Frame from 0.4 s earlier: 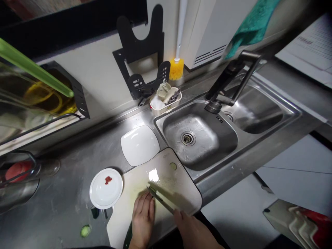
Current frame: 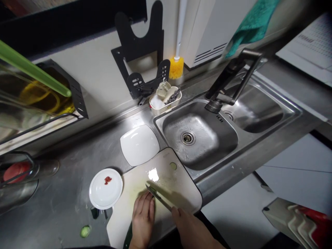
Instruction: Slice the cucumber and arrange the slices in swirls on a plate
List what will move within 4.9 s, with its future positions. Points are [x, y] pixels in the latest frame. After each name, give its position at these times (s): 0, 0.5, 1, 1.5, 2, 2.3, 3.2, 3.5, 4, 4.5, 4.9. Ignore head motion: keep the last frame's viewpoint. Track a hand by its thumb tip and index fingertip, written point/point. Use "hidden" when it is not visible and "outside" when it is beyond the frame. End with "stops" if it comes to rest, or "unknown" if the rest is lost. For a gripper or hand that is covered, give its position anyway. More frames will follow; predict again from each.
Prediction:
kitchen knife: [162, 201] [159, 195] [167, 185] [166, 205] [166, 207] [167, 206] [163, 203] [161, 201] [157, 194] [162, 201] [167, 207]
cucumber slice: hidden [154, 187] [160, 182] [158, 180] stops
right hand: [185, 221]/[173, 217] [176, 214]/[166, 207] [186, 210]/[173, 202] [192, 228]/[176, 217] [196, 233]/[177, 216] [196, 233]/[177, 219] [184, 224]/[173, 220] [184, 220]/[172, 217] [174, 211]/[167, 207] unknown

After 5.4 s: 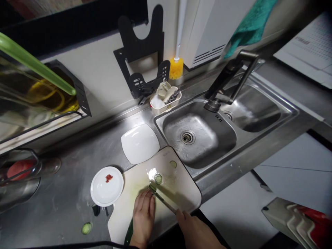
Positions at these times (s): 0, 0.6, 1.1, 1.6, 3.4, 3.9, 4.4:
kitchen knife: [166, 203] [162, 197] [158, 192] [167, 186] [164, 201] [161, 197] hidden
cucumber slice: [158, 178] [158, 178] [158, 178] [163, 172] stops
right hand: [191, 225]/[177, 219] [184, 218]/[173, 215] [175, 210]/[167, 205] [186, 205]/[175, 199] [186, 222]/[175, 219] [183, 217]/[172, 214] unknown

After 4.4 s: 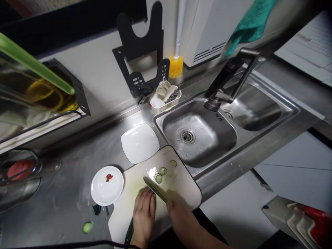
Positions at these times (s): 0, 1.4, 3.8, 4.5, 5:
kitchen knife: hidden [166, 204] hidden [160, 193] [169, 195]
long dark green cucumber: [134, 221] [134, 221] [133, 222] [98, 248] [118, 234]
left hand: [153, 198]/[154, 190] [152, 199]/[154, 192] [152, 199]/[154, 190] [110, 228]/[111, 214] [125, 223]/[127, 207]

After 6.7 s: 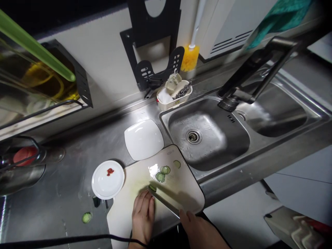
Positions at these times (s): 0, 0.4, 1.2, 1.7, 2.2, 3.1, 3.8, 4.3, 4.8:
kitchen knife: [168, 205] [167, 204] [163, 199] [160, 195] [162, 193] [166, 203] [162, 198] [159, 194] [161, 196]
right hand: [196, 227]/[181, 221] [193, 224]/[180, 221] [189, 220]/[176, 218] [180, 213]/[171, 211] [186, 213]/[175, 208] [192, 222]/[179, 221] [185, 215]/[175, 216] [179, 210]/[170, 209] unknown

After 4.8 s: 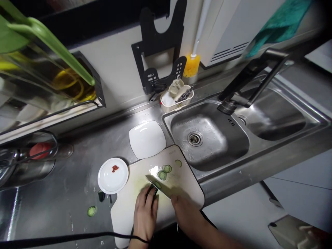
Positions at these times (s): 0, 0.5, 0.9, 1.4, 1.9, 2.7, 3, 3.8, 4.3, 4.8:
kitchen knife: [163, 192] [166, 194] [168, 200] [184, 196] [186, 197] [181, 198] [165, 199] [160, 198] [168, 202] [173, 204]
long dark green cucumber: [141, 214] [106, 227] [99, 229] [93, 234] [95, 231] stops
cucumber slice: [159, 185] [161, 186] [161, 186] [161, 186] [160, 186] [156, 187] [147, 189] [146, 189] [145, 189] [132, 192]
left hand: [155, 198]/[155, 188] [118, 212]/[121, 201] [110, 217]/[112, 204] [113, 210]/[108, 200] [157, 188]/[158, 188] [150, 190]/[153, 188] [141, 190]/[144, 188] [141, 190]/[144, 188] [139, 190]/[142, 188] [152, 188]/[154, 182]

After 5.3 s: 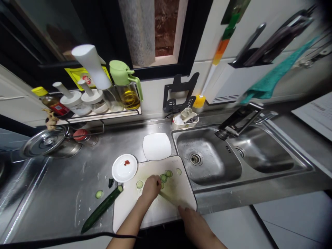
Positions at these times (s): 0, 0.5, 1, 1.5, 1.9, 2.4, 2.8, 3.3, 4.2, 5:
kitchen knife: [171, 200] [171, 200] [170, 198] [166, 194] [165, 193] [170, 198] [171, 198] [171, 199] [171, 198] [167, 193]
cucumber slice: [161, 185] [161, 186] [155, 184] [154, 184] [154, 184] [150, 183] [140, 184] stops
cucumber slice: hidden hidden hidden hidden hidden [164, 178] [164, 178] [162, 178] [159, 179] [155, 184]
left hand: [157, 185]/[161, 185] [159, 186]/[161, 185] [150, 185]/[152, 187] [149, 185]/[151, 186] [149, 185]/[151, 186] [146, 184]/[147, 186] [135, 185]/[137, 186] [158, 180]/[158, 179] [155, 182]/[157, 179] [149, 185]/[152, 184]
right hand: [191, 218]/[179, 212] [190, 218]/[179, 213] [191, 218]/[179, 211] [183, 211]/[173, 205] [181, 211]/[172, 203] [190, 216]/[178, 208] [191, 218]/[179, 209] [190, 217]/[179, 210] [191, 218]/[181, 214] [184, 208]/[175, 205]

